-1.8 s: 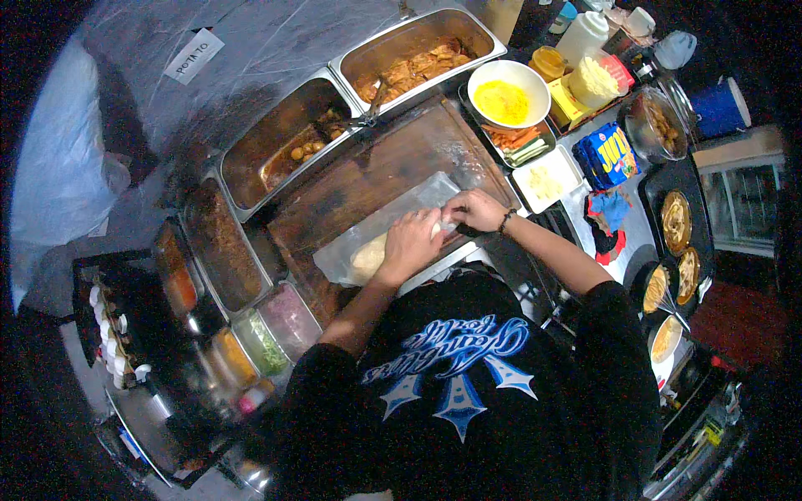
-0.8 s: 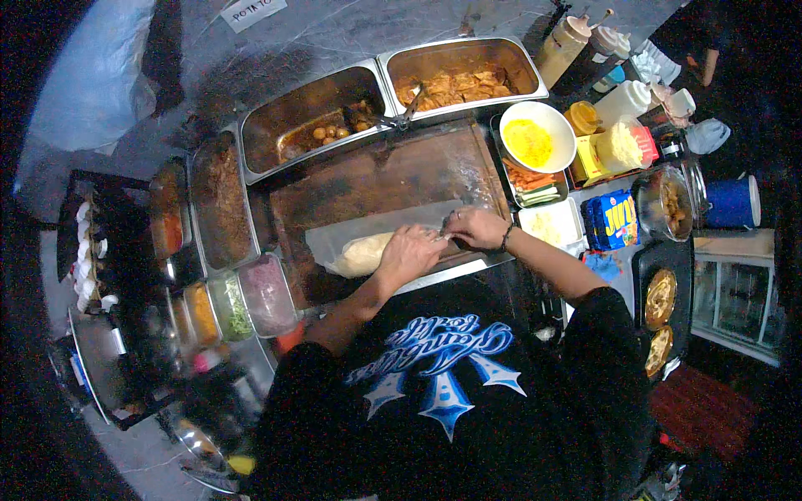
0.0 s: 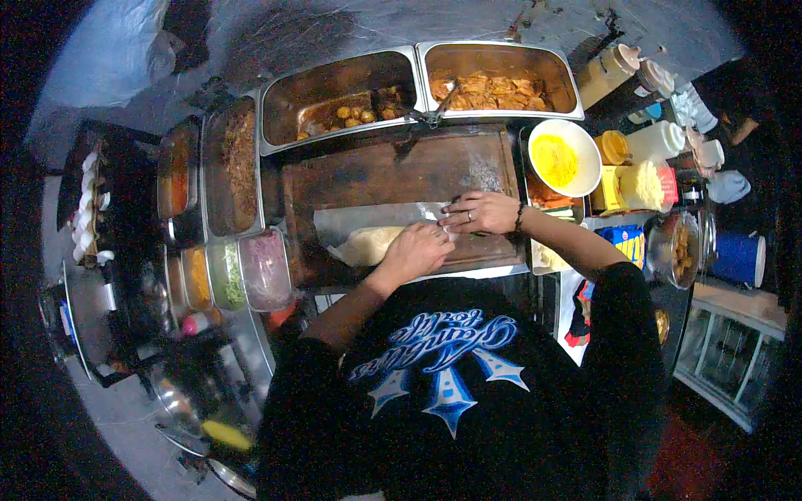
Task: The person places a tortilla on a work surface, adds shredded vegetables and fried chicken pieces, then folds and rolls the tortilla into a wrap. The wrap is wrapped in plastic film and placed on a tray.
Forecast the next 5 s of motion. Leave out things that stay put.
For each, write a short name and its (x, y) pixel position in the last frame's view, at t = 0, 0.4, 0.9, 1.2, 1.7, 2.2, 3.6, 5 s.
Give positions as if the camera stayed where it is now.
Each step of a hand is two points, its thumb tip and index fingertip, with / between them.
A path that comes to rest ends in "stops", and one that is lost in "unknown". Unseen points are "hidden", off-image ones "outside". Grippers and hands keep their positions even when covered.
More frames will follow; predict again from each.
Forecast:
clear plastic film sheet: (396, 233) (392, 233) (394, 233) (393, 232) (378, 237) (376, 235) (382, 230) (391, 227)
left hand: (444, 258)/(445, 247) (440, 262)/(441, 253) (442, 259)/(444, 250) (440, 263)/(444, 252) (439, 263)/(443, 246) (424, 274)/(429, 222) (358, 248)/(355, 245) (359, 242)/(354, 238)
right hand: (469, 235)/(452, 228) (446, 218)/(438, 222) (446, 208)/(439, 196) (447, 214)/(439, 216) (420, 216)/(418, 212) (414, 206)/(395, 184) (421, 264)/(422, 221) (418, 261)/(421, 223)

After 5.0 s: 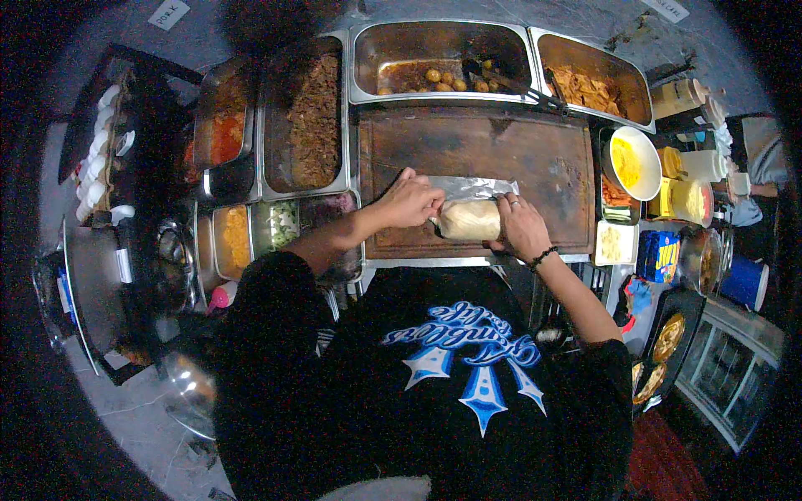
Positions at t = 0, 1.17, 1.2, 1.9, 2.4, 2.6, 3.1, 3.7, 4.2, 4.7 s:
left hand: (435, 214)/(430, 209) (437, 191)/(443, 179) (436, 192)/(441, 181) (420, 184)/(429, 187) (453, 190)/(456, 180) (437, 188)/(447, 187) (440, 188)/(449, 187) (464, 193)/(461, 182) (468, 247)/(464, 196) (462, 236)/(465, 189)
right hand: (494, 240)/(502, 202) (495, 227)/(502, 200) (496, 224)/(502, 201) (495, 220)/(496, 207) (497, 221)/(497, 207) (496, 224)/(497, 205) (494, 227)/(498, 207) (495, 223)/(497, 206) (490, 237)/(490, 195) (489, 237)/(485, 192)

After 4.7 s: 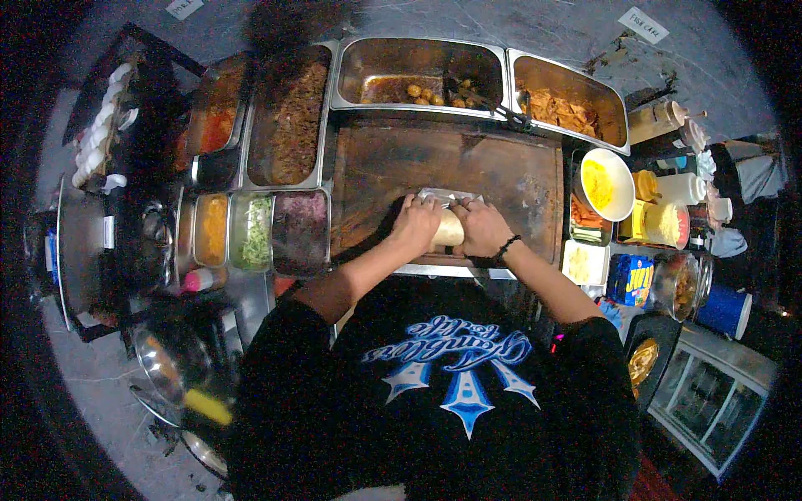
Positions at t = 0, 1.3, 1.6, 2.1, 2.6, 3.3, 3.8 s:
rolled tortilla wrap: (447, 228) (448, 221) (446, 219) (448, 217) stops
left hand: (429, 247)/(435, 201) (431, 247)/(438, 200) (434, 242)/(440, 198) (434, 238)/(440, 197) (435, 230)/(441, 190) stops
right hand: (455, 249)/(454, 205) (451, 244)/(456, 200) (452, 242)/(457, 199) (448, 238)/(458, 201) (450, 236)/(460, 196) (452, 230)/(459, 193) (440, 231)/(460, 200)

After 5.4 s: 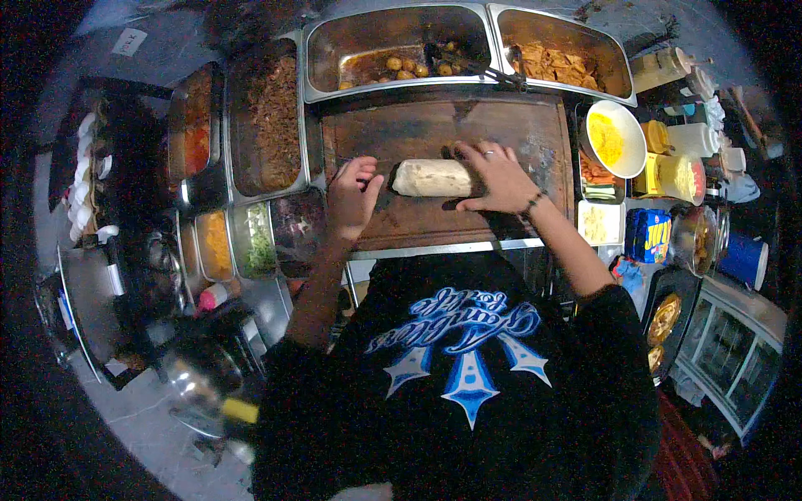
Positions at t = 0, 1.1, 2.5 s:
rolled tortilla wrap: (441, 178) (449, 179) (334, 357)
clear plastic film sheet: (441, 178) (449, 179) (334, 357)
left hand: (386, 181)/(371, 159) (400, 182)/(395, 177) (336, 386)/(325, 339)
right hand: (467, 199)/(469, 147) (500, 183)/(499, 183) (340, 373)/(313, 349)

